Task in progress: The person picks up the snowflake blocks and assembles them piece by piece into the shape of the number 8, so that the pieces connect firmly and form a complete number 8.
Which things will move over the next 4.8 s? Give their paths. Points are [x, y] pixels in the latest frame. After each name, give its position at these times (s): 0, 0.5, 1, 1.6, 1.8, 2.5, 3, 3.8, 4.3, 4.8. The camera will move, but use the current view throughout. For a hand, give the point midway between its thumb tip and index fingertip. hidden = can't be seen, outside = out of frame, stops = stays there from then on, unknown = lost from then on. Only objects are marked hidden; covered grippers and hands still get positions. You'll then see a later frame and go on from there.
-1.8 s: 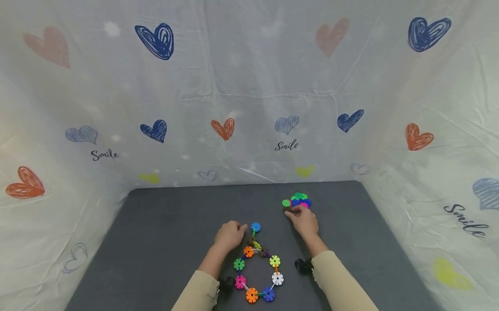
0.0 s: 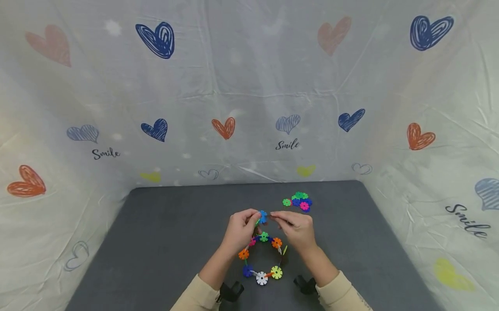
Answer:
multicolored snowflake block assembly: [262, 251] [264, 254] [260, 254] [268, 226] [255, 214] [252, 211] [254, 214] [239, 243] [245, 247] [236, 244]
dark brown snowflake block: [272, 215] [279, 222] [309, 233] hidden hidden hidden hidden [271, 225] stops
left hand: [261, 217] [268, 225] [284, 246] [268, 227] [265, 225] [266, 229] [270, 233] [255, 242] [265, 221] [269, 227]
right hand: [271, 217] [271, 224] [293, 229] [289, 231] [282, 228] [281, 235] [280, 239] [278, 233] [303, 204] [302, 210]

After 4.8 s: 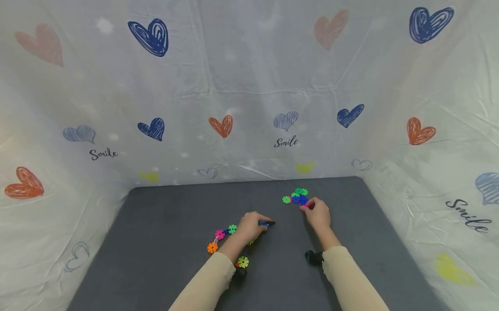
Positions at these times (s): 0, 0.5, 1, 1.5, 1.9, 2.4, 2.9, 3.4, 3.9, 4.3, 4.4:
multicolored snowflake block assembly: [235, 243] [226, 242] [226, 243] [227, 241] [230, 241] [233, 247] [248, 253] [249, 250] [249, 255] [247, 259] [247, 258]
dark brown snowflake block: [272, 223] [265, 226] [265, 228] [266, 230] [268, 232] [270, 230] [252, 215] hidden hidden hidden hidden
pink snowflake block: [303, 207] [272, 227] [273, 229] [271, 234] [274, 234] [277, 231] [255, 210] [256, 209] [261, 210] stops
blue snowflake block: [306, 207] [306, 207] [306, 207] [306, 207] [306, 207] [306, 207] [307, 206] [303, 206] [274, 211] stops
left hand: [268, 225] [260, 227] [262, 227] [263, 227] [256, 223] [222, 230] [225, 256] [250, 213] [257, 214] stops
right hand: [302, 207] [273, 223] [272, 226] [271, 228] [273, 230] [282, 226] [305, 205] [299, 211] [271, 214] stops

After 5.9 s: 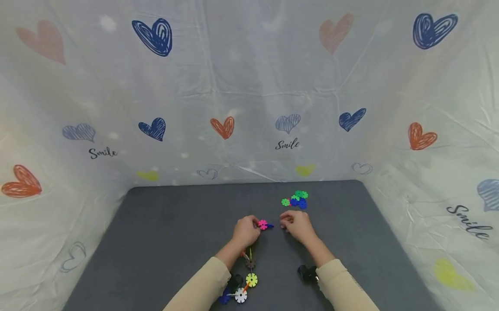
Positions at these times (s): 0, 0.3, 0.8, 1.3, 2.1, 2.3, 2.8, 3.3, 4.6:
blue snowflake block: [270, 226] [270, 227] [269, 226] [268, 224] [268, 230] [268, 231] [267, 229] [259, 224] [262, 225]
blue snowflake block: [302, 206] [303, 204] [291, 215] [275, 228] [275, 232] [275, 232] [273, 232] [266, 227] [268, 227]
light green snowflake block: [285, 202] [285, 202] [285, 202] [285, 202] [285, 202] [285, 201] [278, 213] [273, 228] [274, 232]
left hand: [258, 227] [266, 224] [266, 226] [266, 225] [266, 231] [269, 230] [267, 228] [261, 223] [231, 245]
right hand: [279, 218] [304, 204] [290, 214] [275, 225] [281, 212] [284, 202] [278, 216] [272, 232] [272, 235]

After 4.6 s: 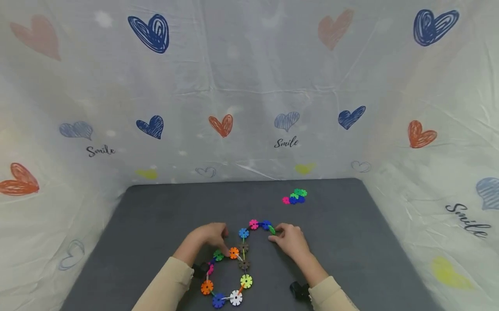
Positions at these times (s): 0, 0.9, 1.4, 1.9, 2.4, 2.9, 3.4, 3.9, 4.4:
multicolored snowflake block assembly: [236, 263] [258, 253] [255, 252] [256, 252] [257, 256] [258, 258] [255, 249] [253, 242] [249, 242]
pink snowflake block: [254, 225] [248, 215] [237, 217] hidden hidden hidden hidden hidden [234, 208]
blue snowflake block: [260, 224] [252, 212] [241, 213] hidden hidden hidden hidden hidden hidden
blue snowflake block: [267, 225] [259, 210] [245, 209] [246, 209] [247, 212] [246, 211] [245, 205] [245, 196] [248, 202]
light green snowflake block: [272, 230] [265, 211] [252, 208] [253, 208] [254, 212] [254, 213] [251, 198] [257, 198] [260, 204]
dark green snowflake block: [298, 192] [298, 192] [298, 192] [298, 195] [298, 204] [297, 204] [274, 207] [265, 201] [267, 204]
left hand: [230, 243] [246, 253] [242, 247] [242, 208] [252, 212] [251, 213] [247, 200] [252, 202] [254, 206]
right hand: [270, 234] [280, 213] [293, 201] [300, 200] [295, 204] [296, 204] [273, 205] [265, 201] [267, 207]

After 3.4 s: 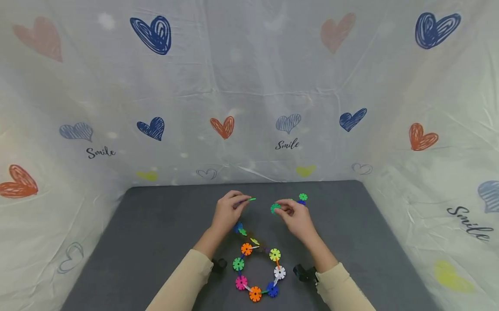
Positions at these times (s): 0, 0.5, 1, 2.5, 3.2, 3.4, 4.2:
multicolored snowflake block assembly: [257, 251] [254, 245] [251, 244] stops
light green snowflake block: [252, 200] [259, 201] [262, 207] [249, 201] stops
dark green snowflake block: [275, 209] [267, 203] [269, 207] [258, 198] stops
light green snowflake block: [302, 197] [302, 197] [302, 197] [303, 197] [295, 199] [294, 198] [263, 202]
left hand: [248, 202] [254, 204] [256, 209] [250, 197] stops
right hand: [274, 207] [267, 204] [268, 209] [304, 194] [295, 199] [293, 198] [264, 205]

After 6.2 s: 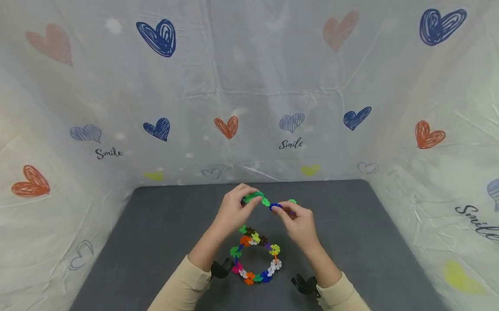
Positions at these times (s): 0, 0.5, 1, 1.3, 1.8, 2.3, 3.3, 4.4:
multicolored snowflake block assembly: [254, 242] [255, 242] [259, 241] [257, 241] [254, 241] [252, 240] [257, 250] [277, 257]
pink snowflake block: hidden hidden hidden hidden hidden hidden [227, 236] [245, 257]
dark green snowflake block: [257, 195] [258, 195] [262, 196] [259, 194] [253, 192] [248, 191] [237, 209] hidden
light green snowflake block: [266, 202] [266, 201] [270, 203] [267, 201] [260, 198] [256, 197] [244, 212] [252, 227]
blue snowflake block: [275, 206] [274, 207] [278, 205] [274, 204] [267, 200] [262, 199] [251, 212] [260, 226]
blue snowflake block: hidden hidden hidden hidden [290, 210] [287, 213] [274, 257] [267, 224]
left hand: [260, 197] [260, 198] [265, 200] [262, 197] [254, 193] [250, 191] [238, 212] [256, 226]
right hand: [272, 210] [272, 208] [275, 208] [277, 199] [292, 209] [288, 215] [271, 262] [266, 227]

